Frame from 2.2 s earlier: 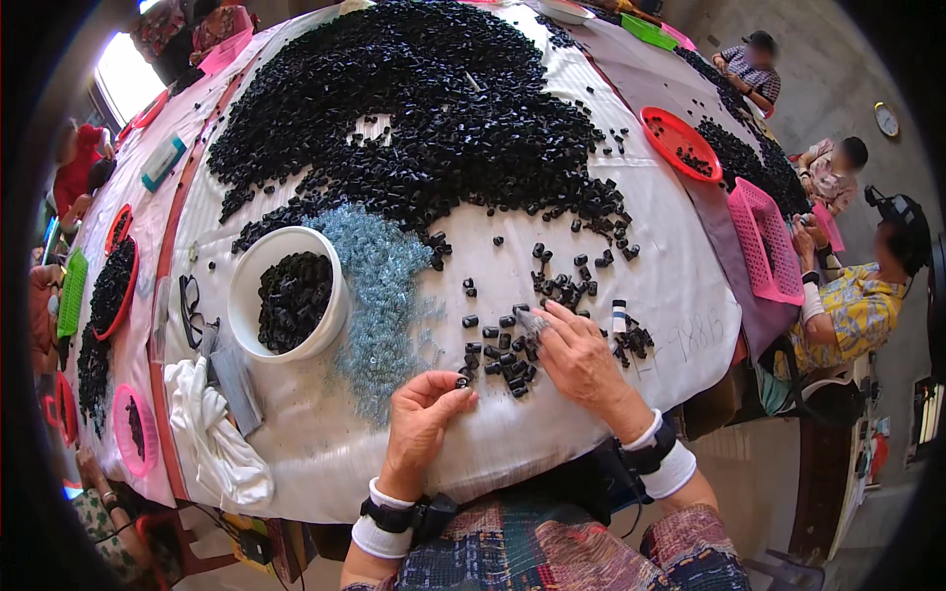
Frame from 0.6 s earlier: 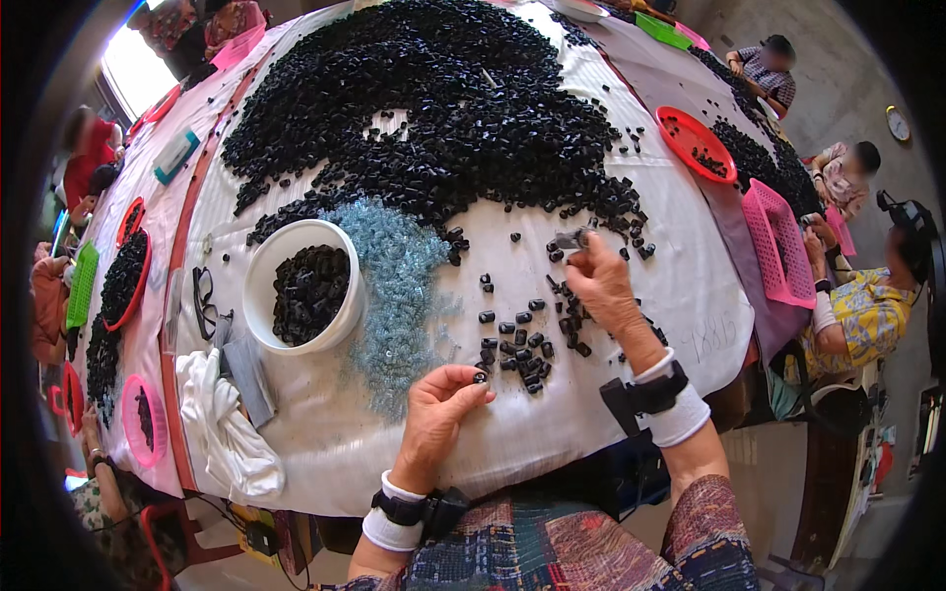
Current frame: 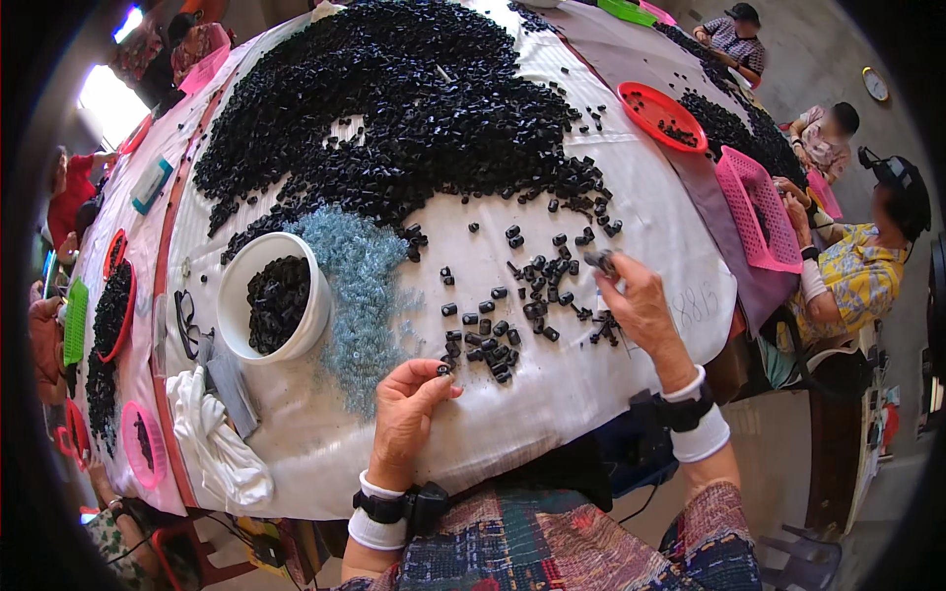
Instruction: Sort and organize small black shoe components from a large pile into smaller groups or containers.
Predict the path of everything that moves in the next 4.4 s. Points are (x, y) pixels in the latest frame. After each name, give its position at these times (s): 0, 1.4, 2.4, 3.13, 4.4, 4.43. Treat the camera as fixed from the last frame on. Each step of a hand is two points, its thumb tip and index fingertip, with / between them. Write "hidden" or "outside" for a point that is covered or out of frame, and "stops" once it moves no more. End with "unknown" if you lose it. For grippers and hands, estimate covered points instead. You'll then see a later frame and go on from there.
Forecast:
small tool wrapped in gray cloth: (599, 262) (534, 278) (475, 329) (472, 355) (481, 334) (481, 335)
small black plastic component: (443, 369) (444, 369) (460, 369) (467, 377) (474, 372) (475, 370)
left hand: (444, 380)/(441, 368) (442, 378)/(441, 369) (459, 382)/(457, 367) (470, 385)/(468, 372) (477, 383)/(476, 373) (478, 384)/(478, 373)
right hand: (601, 282)/(609, 276) (551, 295)/(547, 286) (484, 360)/(485, 348) (487, 376)/(484, 363) (481, 366)/(490, 354) (481, 367)/(488, 354)

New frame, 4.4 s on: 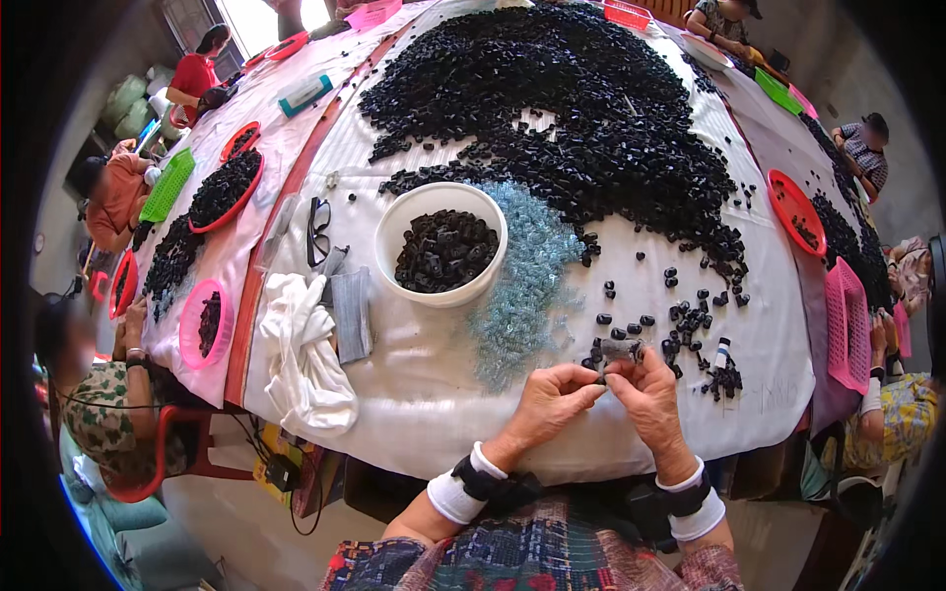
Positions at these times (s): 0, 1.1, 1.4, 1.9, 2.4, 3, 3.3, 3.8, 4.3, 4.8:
small tool wrapped in gray cloth: (619, 349) (597, 359) (597, 366) (604, 367) (599, 372) (600, 377) (675, 338) (660, 303) (649, 315) (635, 351)
small black plastic component: (602, 378) (590, 381) (592, 386) (595, 384) (587, 387) (590, 388) (586, 362) hidden hidden hidden
left hand: (601, 391)/(601, 381) (585, 379)/(587, 382) (587, 385)/(589, 389) (590, 387)/(593, 388) (582, 390)/(587, 391) (588, 391)/(590, 394) (576, 366)/(583, 363) (433, 245)/(441, 248) (491, 290)/(501, 283) (593, 362)/(600, 354)
right hand: (610, 377)/(619, 367) (586, 395)/(602, 372) (588, 403)/(600, 381) (589, 396)/(606, 386) (585, 400)/(602, 391) (588, 396)/(605, 394) (659, 356)/(670, 353) (659, 323)/(665, 314) (643, 335)/(649, 335) (634, 366)/(640, 354)

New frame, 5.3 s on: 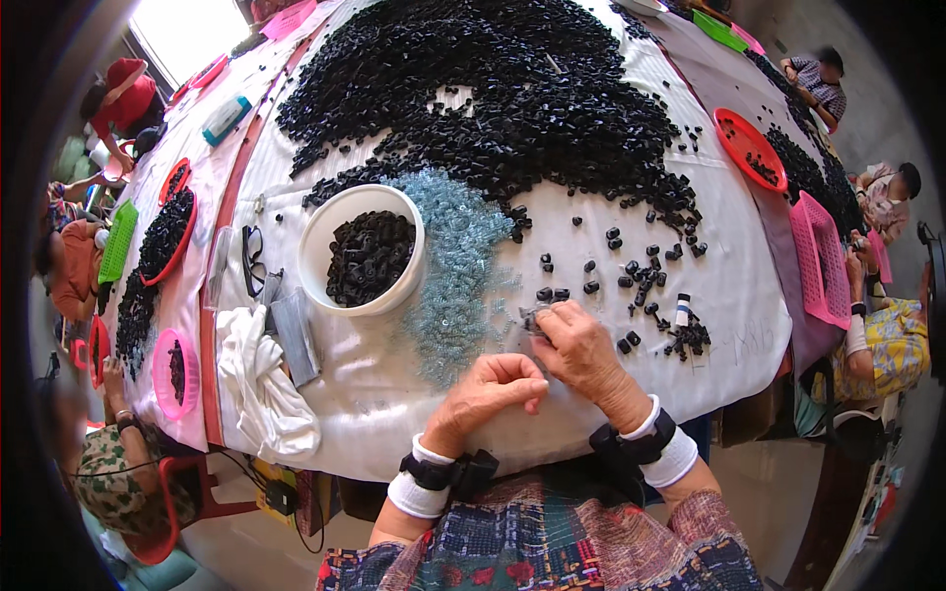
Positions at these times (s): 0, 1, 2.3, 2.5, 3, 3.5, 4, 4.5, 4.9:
small tool wrapped in gray cloth: (532, 319) (594, 247) (544, 309) (561, 259) (528, 272) (557, 284) (559, 301) (550, 333) (560, 316)
left hand: (542, 383)/(540, 392) (534, 367)/(540, 365) (517, 345)/(526, 334) (520, 352)/(526, 339) (520, 348)/(524, 334) (528, 354)/(531, 343) (531, 356)/(531, 347) (537, 359)/(534, 349) (520, 351)/(517, 343)
right hand: (544, 335)/(544, 322) (597, 267)/(600, 250) (539, 336)/(547, 320) (559, 283)/(562, 270) (542, 288)/(532, 277) (549, 320)/(555, 297) (543, 339)/(550, 309) (554, 354)/(552, 331) (571, 343)/(568, 330)

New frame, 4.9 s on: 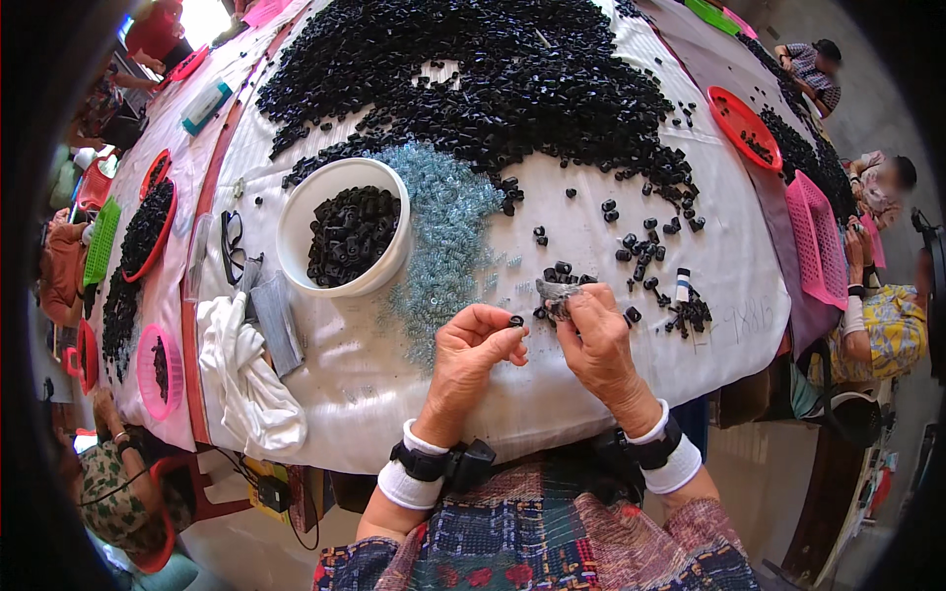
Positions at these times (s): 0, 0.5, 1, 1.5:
small tool wrapped in gray cloth: (556, 293) (529, 300) (552, 298) (547, 307)
right hand: (568, 321)/(565, 306) (543, 320)/(537, 306) (546, 328)/(549, 308) (545, 328)/(546, 320)

